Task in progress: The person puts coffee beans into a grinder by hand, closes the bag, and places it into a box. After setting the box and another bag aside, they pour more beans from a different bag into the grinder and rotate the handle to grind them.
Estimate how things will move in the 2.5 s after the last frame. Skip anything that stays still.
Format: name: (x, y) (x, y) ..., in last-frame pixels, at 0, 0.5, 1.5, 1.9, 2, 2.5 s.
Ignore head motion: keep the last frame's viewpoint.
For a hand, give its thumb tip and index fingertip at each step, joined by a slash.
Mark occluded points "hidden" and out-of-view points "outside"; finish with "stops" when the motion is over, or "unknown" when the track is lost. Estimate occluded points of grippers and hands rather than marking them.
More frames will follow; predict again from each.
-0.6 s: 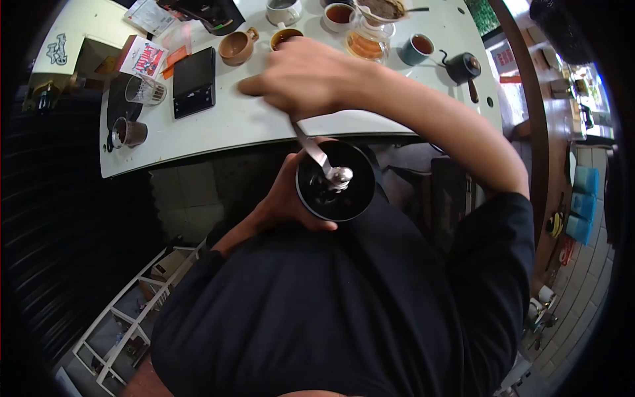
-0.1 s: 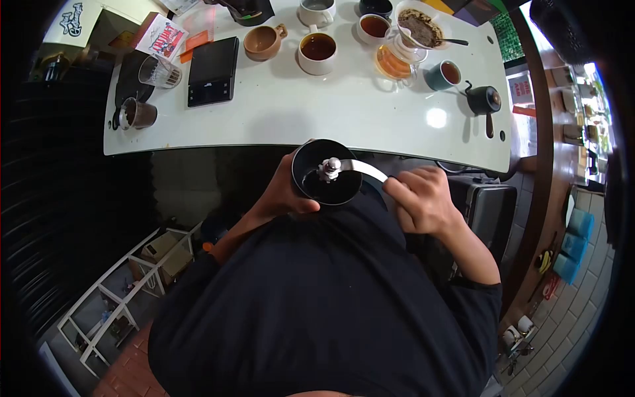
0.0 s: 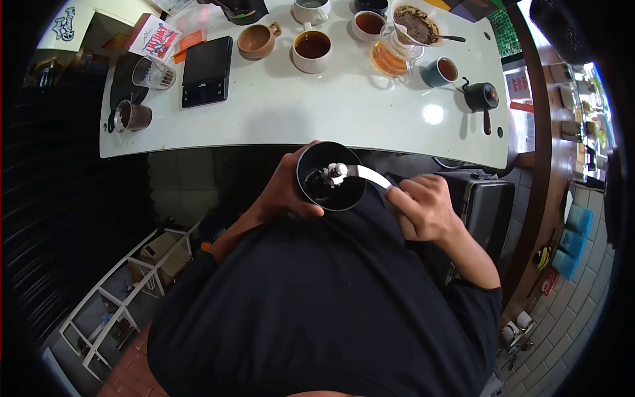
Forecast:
black manual coffee grinder with metal crank: (330, 177) (325, 184) (344, 151) (361, 186) (348, 184) (324, 152)
left hand: (324, 214)/(332, 149) (330, 227)/(332, 142) (352, 185)/(345, 138) (355, 223)/(355, 153) (342, 221)/(346, 161) (335, 181)/(330, 143)
right hand: (401, 210)/(391, 196) (402, 191)/(394, 174) (352, 214)/(351, 223) (274, 148)/(250, 128) (315, 101)/(300, 86) (342, 223)/(343, 216)

